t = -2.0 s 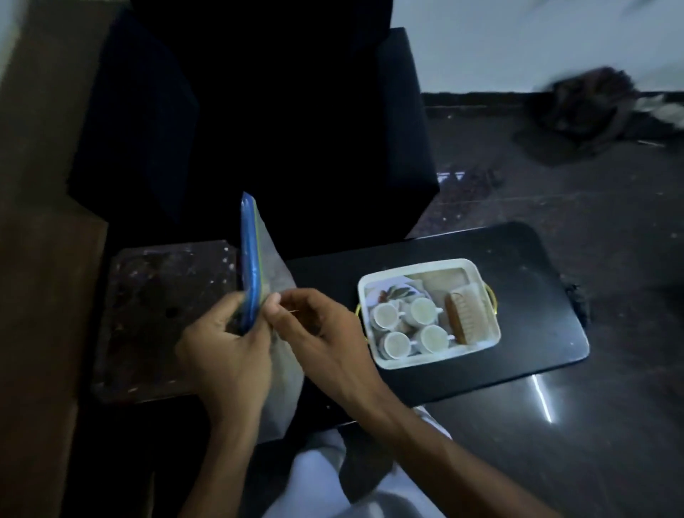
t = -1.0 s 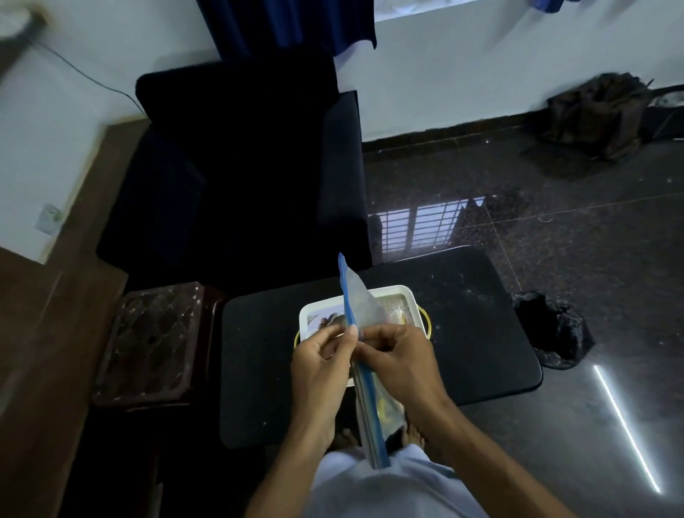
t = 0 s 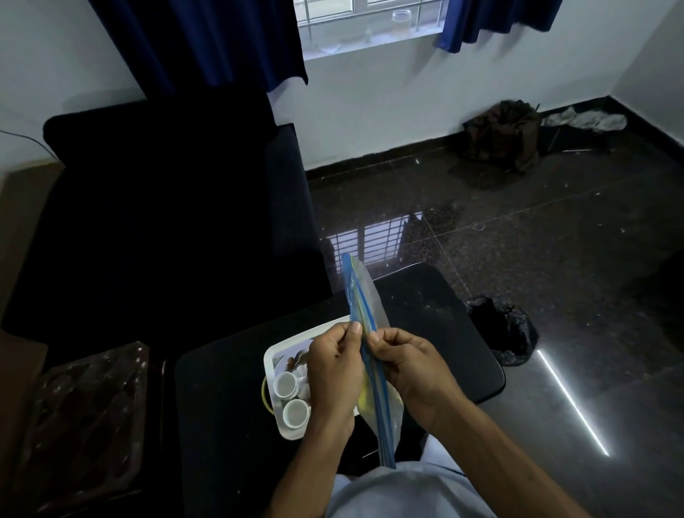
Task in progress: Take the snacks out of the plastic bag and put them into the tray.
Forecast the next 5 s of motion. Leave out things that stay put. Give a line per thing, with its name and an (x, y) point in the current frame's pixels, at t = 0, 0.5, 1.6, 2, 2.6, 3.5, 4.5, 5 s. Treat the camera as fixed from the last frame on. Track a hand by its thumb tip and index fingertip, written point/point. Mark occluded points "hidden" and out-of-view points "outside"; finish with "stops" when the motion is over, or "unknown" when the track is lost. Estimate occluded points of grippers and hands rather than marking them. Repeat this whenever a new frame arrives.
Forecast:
clear zip bag with blue seal: (376, 363) (442, 303) (473, 272) (480, 281) (457, 307) (434, 316) hidden hidden
green snack packet: hidden hidden hidden (477, 296) (462, 305) (437, 320) hidden hidden
yellow Zoff soya chunks packet: hidden hidden (481, 279) (469, 283) (452, 289) (424, 322) hidden hidden
brown Haldiram's mixture packet: hidden hidden hidden (486, 265) (475, 283) hidden hidden hidden
left hand: (353, 323)/(369, 341) (412, 277)/(432, 285) (433, 239)/(445, 256) (435, 253)/(446, 248) (426, 273)/(440, 266) (391, 275)/(417, 266) unknown
right hand: (366, 339)/(360, 345) (435, 294)/(427, 295) (502, 244)/(506, 244) (534, 279)/(536, 284) (441, 328)/(432, 326) (424, 297)/(414, 296) unknown

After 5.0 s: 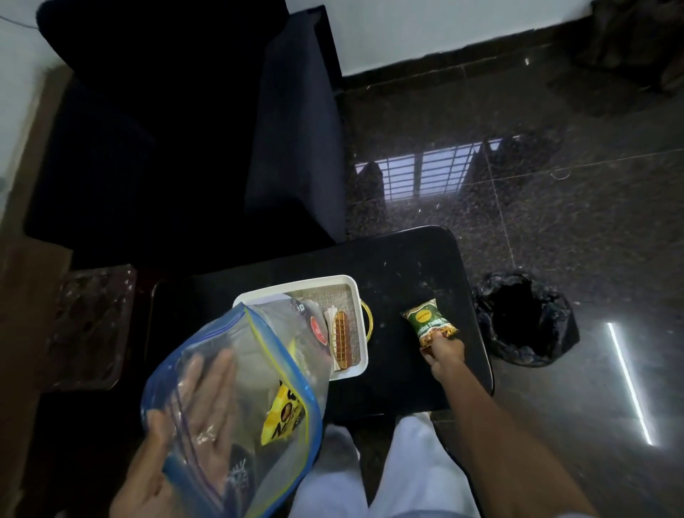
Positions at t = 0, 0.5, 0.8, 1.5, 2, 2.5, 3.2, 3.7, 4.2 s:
clear zip bag with blue seal: hidden hidden (221, 416) (175, 428) (160, 410) (158, 426) hidden hidden (226, 384)
yellow Zoff soya chunks packet: hidden hidden (256, 390) (236, 391) (221, 392) (189, 303) hidden hidden (415, 306)
brown Haldiram's mixture packet: hidden hidden (252, 400) (191, 380) (184, 389) (178, 397) hidden hidden hidden

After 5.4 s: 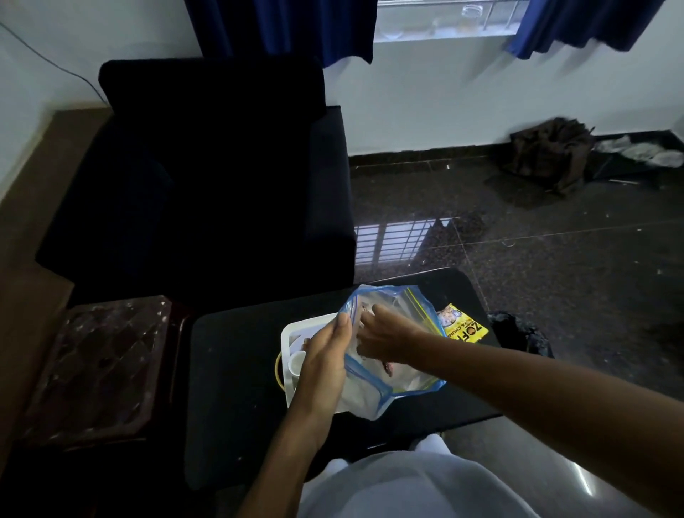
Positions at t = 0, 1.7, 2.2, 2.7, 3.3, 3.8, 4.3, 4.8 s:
clear zip bag with blue seal: (387, 355) (420, 378) (438, 392) (432, 391) (412, 380) (338, 396) (341, 401) (350, 412)
brown Haldiram's mixture packet: (388, 366) (455, 350) (452, 362) hidden hidden (454, 364) stops
left hand: (349, 311)/(371, 310) (397, 362)/(373, 359) (403, 381)/(395, 371) (406, 365)/(401, 356) (391, 388)/(390, 366) (312, 401)/(335, 377) (365, 427)/(340, 397) (335, 398)/(341, 390)
right hand: (373, 342)/(368, 341) (458, 346)/(464, 344) (458, 361)/(464, 358) (466, 384)/(453, 319) (415, 362)/(409, 349) (365, 406)/(360, 376) (359, 438)/(348, 434) (364, 463)/(350, 370)

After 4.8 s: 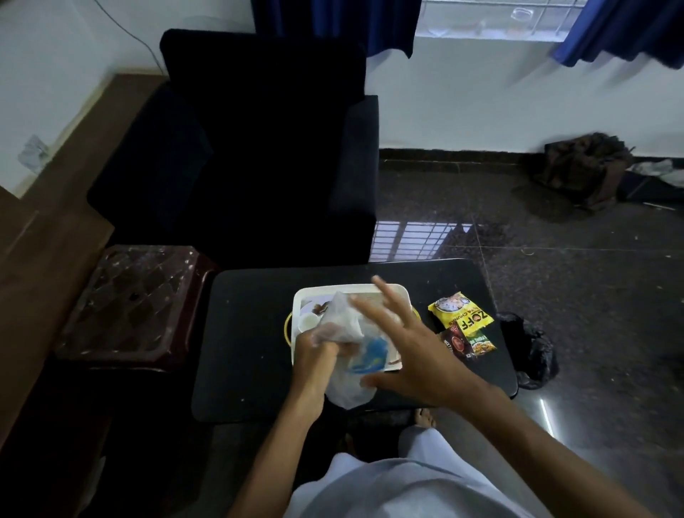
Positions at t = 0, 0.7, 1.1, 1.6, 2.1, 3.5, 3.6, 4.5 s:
clear zip bag with blue seal: (353, 347) (505, 325) (574, 316) (538, 340) (515, 341) hidden hidden hidden
yellow Zoff soya chunks packet: (460, 313) (460, 313) (460, 313) (460, 313) (460, 313) (459, 310) (458, 309) (401, 256)
left hand: (341, 332)/(346, 329) (510, 317)/(494, 314) (561, 321)/(558, 313) (528, 339)/(525, 337) (523, 347)/(508, 337) (455, 306)/(453, 300) (454, 307)/(452, 299) (396, 261)/(389, 253)
right hand: (361, 378)/(359, 293) (518, 343)/(503, 322) (583, 327)/(600, 316) (543, 350)/(546, 344) (522, 355)/(523, 350) (474, 308)/(482, 304) (472, 304)/(477, 300) (424, 239)/(431, 224)

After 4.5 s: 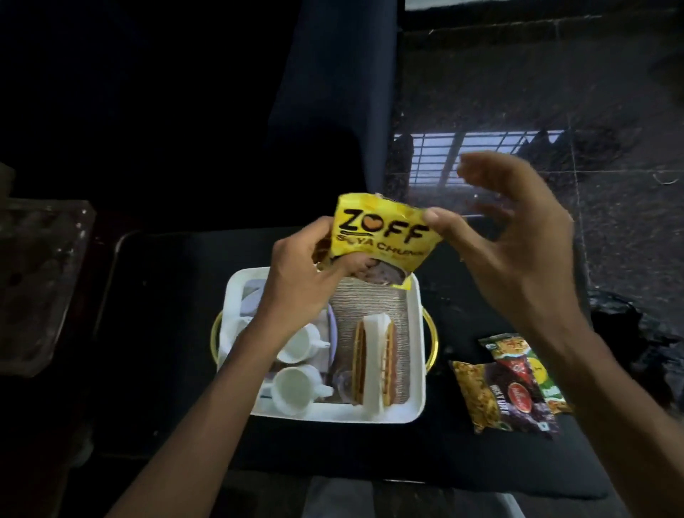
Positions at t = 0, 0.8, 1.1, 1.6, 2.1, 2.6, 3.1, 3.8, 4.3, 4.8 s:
yellow Zoff soya chunks packet: (379, 241) (256, 265) (255, 268) stops
brown Haldiram's mixture packet: (504, 397) (504, 397) (504, 397) (504, 397) (504, 397) (504, 397) (519, 398) (403, 287) (321, 267) (321, 273)
left hand: (368, 252)/(357, 229) (230, 270)/(222, 262) (230, 274)/(225, 267) (203, 279)/(204, 269) (321, 287)/(334, 276) (512, 365)/(514, 334) (511, 380)/(505, 363) (371, 284)/(358, 271) (294, 269)/(294, 267) (293, 274)/(292, 269)
right hand: (428, 210)/(460, 160) (264, 280)/(285, 263) (262, 282)/(284, 265) (270, 280)/(299, 257) (390, 316)/(413, 292) (548, 381)/(562, 361) (556, 379)/(556, 368) (392, 307)/(409, 280) (315, 272)/(330, 260) (316, 277)/(336, 266)

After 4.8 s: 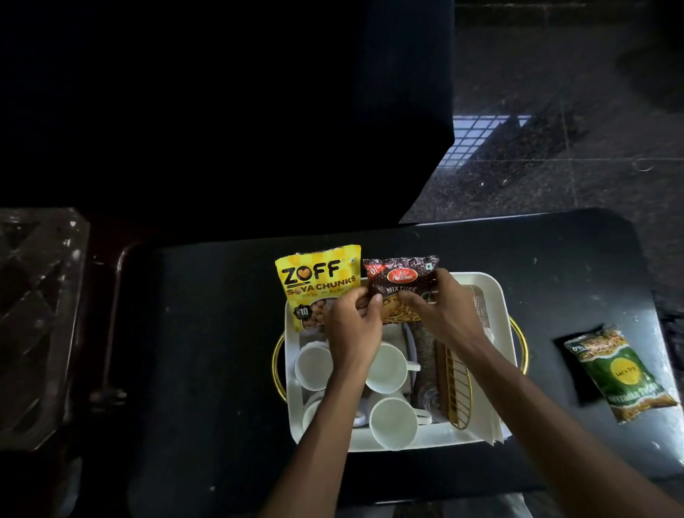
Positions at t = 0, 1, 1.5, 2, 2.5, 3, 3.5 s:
green snack packet: (622, 374) (622, 374) (622, 374) (610, 373) (621, 315) (484, 284) (466, 283)
left hand: (377, 291)/(366, 284) (564, 339)/(556, 317) (616, 371)/(592, 348) (607, 374)/(576, 354) (605, 329)/(599, 297) (467, 288)/(458, 264) (453, 291)/(439, 267)
right hand: (400, 292)/(416, 277) (562, 345)/(580, 319) (653, 386)/(671, 355) (631, 391)/(638, 364) (634, 338)/(643, 304) (488, 295)/(498, 269) (469, 292)/(480, 267)

